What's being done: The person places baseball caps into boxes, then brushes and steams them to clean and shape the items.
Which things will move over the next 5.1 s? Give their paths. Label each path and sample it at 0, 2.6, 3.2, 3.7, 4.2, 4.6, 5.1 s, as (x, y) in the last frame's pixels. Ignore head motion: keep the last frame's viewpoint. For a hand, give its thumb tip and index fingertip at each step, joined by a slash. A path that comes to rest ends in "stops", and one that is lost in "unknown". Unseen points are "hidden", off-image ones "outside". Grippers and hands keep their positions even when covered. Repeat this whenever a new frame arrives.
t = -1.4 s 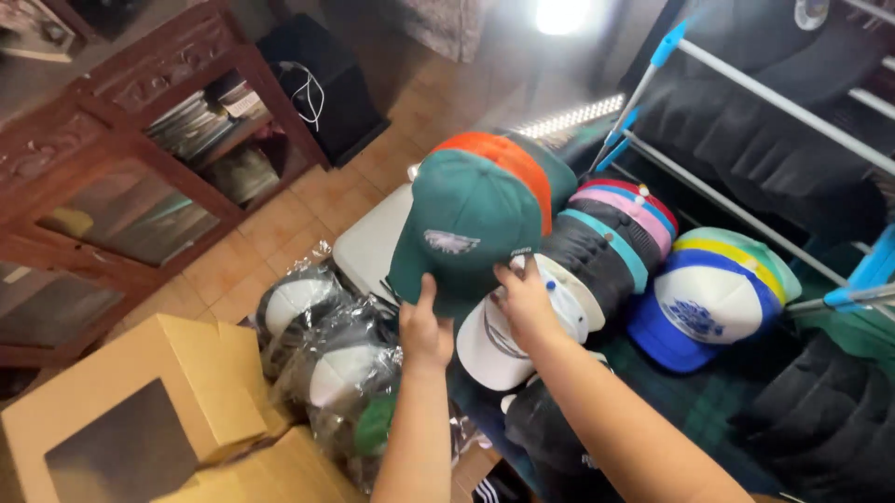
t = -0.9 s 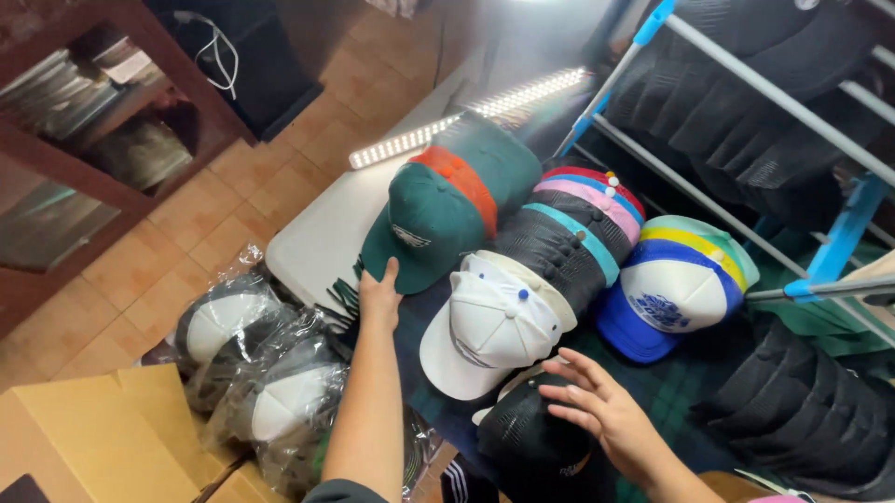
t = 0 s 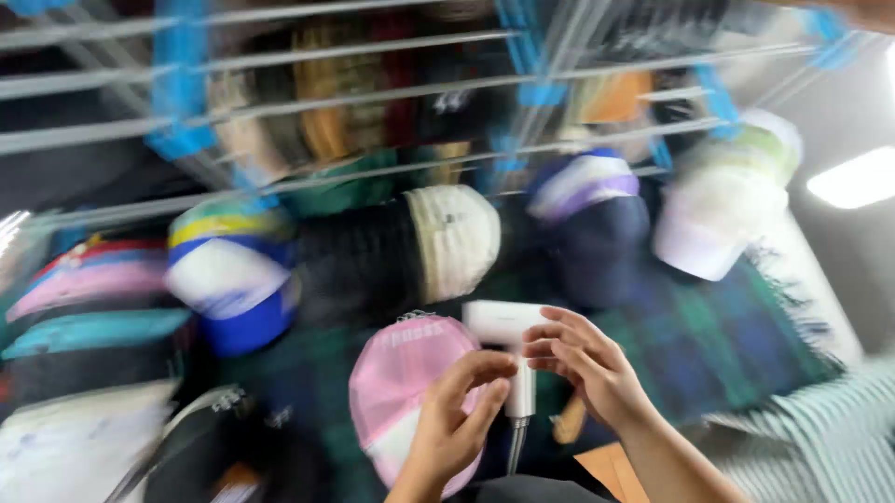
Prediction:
stack of white, olive and grey caps: (724, 193) (554, 427) (497, 457) (494, 240) (486, 94) (479, 52) (447, 78)
left hand: (498, 379)/(507, 367) outside outside (411, 366)/(439, 308) (430, 166)/(438, 124) (386, 125)/(397, 138) outside

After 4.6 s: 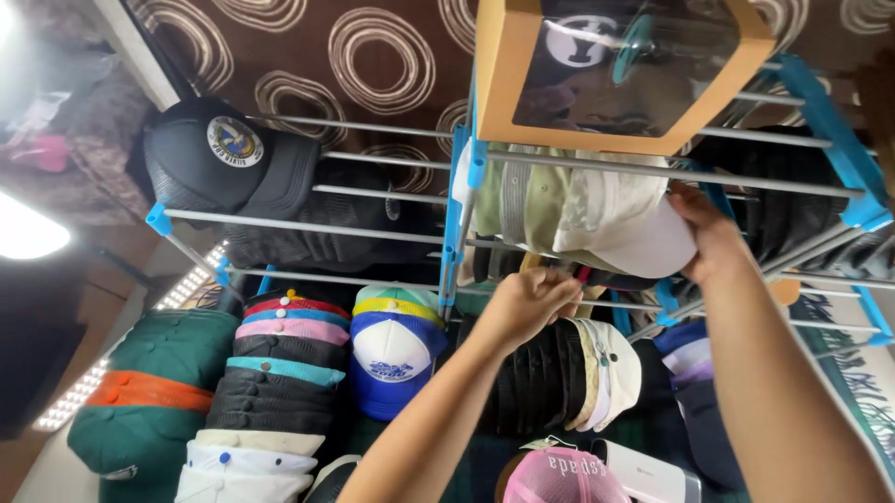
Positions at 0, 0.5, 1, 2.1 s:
stack of white, olive and grey caps: (573, 207) (574, 228) (558, 200) (570, 205)
left hand: (573, 281)/(569, 288) (481, 113)/(480, 146) (461, 112)/(464, 114) (458, 131)/(458, 147)
right hand: (675, 200)/(673, 190) (666, 229)/(671, 211) (640, 167)/(646, 170) (521, 226)/(548, 177)

